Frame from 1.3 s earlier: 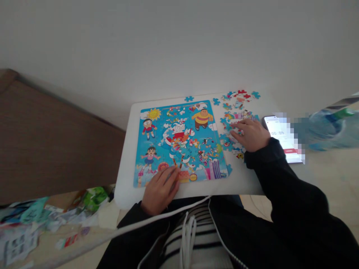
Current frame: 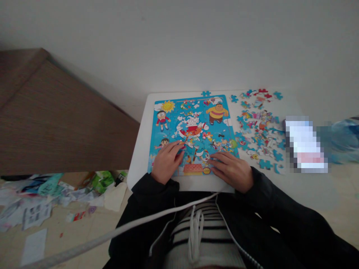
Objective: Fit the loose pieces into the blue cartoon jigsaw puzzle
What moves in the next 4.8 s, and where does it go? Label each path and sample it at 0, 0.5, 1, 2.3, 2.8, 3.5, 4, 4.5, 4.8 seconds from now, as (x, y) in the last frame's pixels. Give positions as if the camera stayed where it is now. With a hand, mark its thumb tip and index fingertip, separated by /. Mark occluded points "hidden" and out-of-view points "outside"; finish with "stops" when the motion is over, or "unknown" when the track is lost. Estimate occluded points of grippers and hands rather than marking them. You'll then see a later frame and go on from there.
left hand: (182, 151)/(184, 146) (181, 154)/(188, 148) (182, 152)/(183, 143) (190, 152)/(189, 136) (194, 155)/(192, 141) (193, 150)/(194, 136) (193, 162)/(195, 146) (188, 163)/(188, 147) (185, 161)/(186, 146)
right hand: (212, 167)/(207, 162) (216, 160)/(211, 151) (219, 160)/(212, 154) (220, 161)/(215, 145) (225, 164)/(218, 153) (221, 164)/(214, 155) (225, 166)/(217, 157) (257, 172)/(250, 161) (249, 175)/(245, 159)

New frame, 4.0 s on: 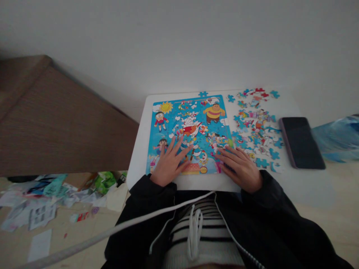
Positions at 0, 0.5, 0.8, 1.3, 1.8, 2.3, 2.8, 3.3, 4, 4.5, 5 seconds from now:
white cartoon face puzzle piece: (256, 97) (256, 97) (256, 97) (256, 97) (260, 99) (262, 97) (201, 157) (192, 167) stops
left hand: (190, 161)/(192, 146) (185, 162)/(185, 147) (183, 161)/(184, 146) (180, 161)/(182, 147) (179, 163)/(180, 147) (179, 164)/(178, 148) (181, 169)/(182, 161) (186, 175)/(190, 169) (186, 174)/(191, 167) (186, 176)/(191, 166) (188, 177)/(192, 168)
right hand: (221, 165)/(213, 156) (253, 170)/(247, 160) (246, 173)/(242, 158) (255, 160)/(250, 146) (253, 106)/(251, 93) (258, 102)/(259, 103) (201, 157)/(206, 156) (196, 166)/(196, 166) (194, 169)/(192, 168) (192, 169)/(190, 168) (198, 180)/(189, 174)

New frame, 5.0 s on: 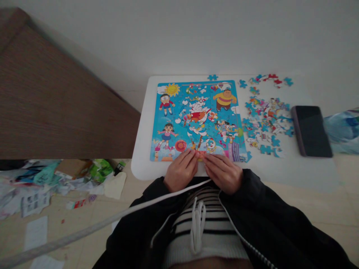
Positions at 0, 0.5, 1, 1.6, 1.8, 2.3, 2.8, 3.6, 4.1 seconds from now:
white cartoon face puzzle piece: (201, 155) (201, 154) (202, 151) (205, 144) (210, 143) stops
left hand: (197, 164)/(201, 155) (197, 164)/(199, 155) (196, 161)/(200, 154) (197, 161)/(200, 154) (198, 161)/(201, 154) (204, 157)/(203, 155) (204, 155)/(207, 147) stops
right hand: (208, 167)/(199, 161) (206, 165)/(201, 157) (210, 164)/(201, 157) (208, 145)/(206, 138) (214, 142)/(214, 136) (248, 152)/(249, 143) (259, 153)/(256, 145) (279, 111)/(273, 109) (270, 107)/(274, 103)

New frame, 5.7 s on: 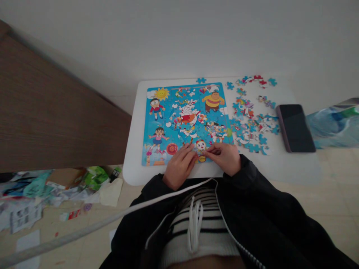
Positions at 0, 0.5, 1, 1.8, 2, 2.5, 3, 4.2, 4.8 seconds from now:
white and red patterned puzzle piece: (253, 125) (253, 125) (253, 125) (259, 126) (258, 125) (258, 123) (264, 114) (200, 147) (199, 146)
right hand: (203, 152)/(206, 154) (202, 153)/(204, 152) (210, 162)/(204, 158) (259, 126)/(262, 125) (257, 128)/(260, 124) (256, 126)/(257, 121) (263, 117)/(261, 110) (207, 150)/(200, 150) (206, 154)/(199, 150)

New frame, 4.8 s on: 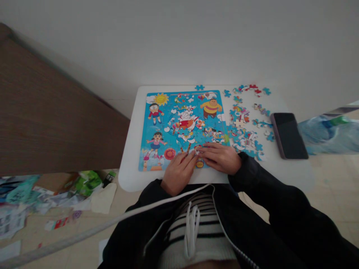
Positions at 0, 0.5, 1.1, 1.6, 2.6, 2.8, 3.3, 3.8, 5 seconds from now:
blue patterned puzzle piece: (265, 112) (265, 112) (263, 113) (261, 111) (207, 146) (207, 146) (209, 150) (207, 146) (244, 141)
right hand: (204, 160)/(198, 156) (205, 161)/(198, 154) (265, 117)/(259, 114) (263, 110)/(265, 110) (207, 148)/(206, 147) (207, 148)/(205, 147) (210, 152)/(206, 153) (209, 149)/(205, 149) (248, 143)/(244, 143)

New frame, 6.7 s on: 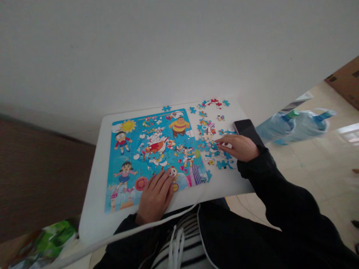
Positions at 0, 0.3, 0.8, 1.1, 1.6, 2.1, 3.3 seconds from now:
blue and pink puzzle piece: (205, 103) (205, 103) (205, 103) (203, 106) (193, 152) (183, 168) (183, 168)
right hand: (219, 146)/(215, 143) (211, 142)/(205, 137) (206, 104)/(204, 104) (202, 109)/(201, 106) (192, 159)/(188, 150) (184, 174)/(179, 170) (181, 174)/(180, 169)

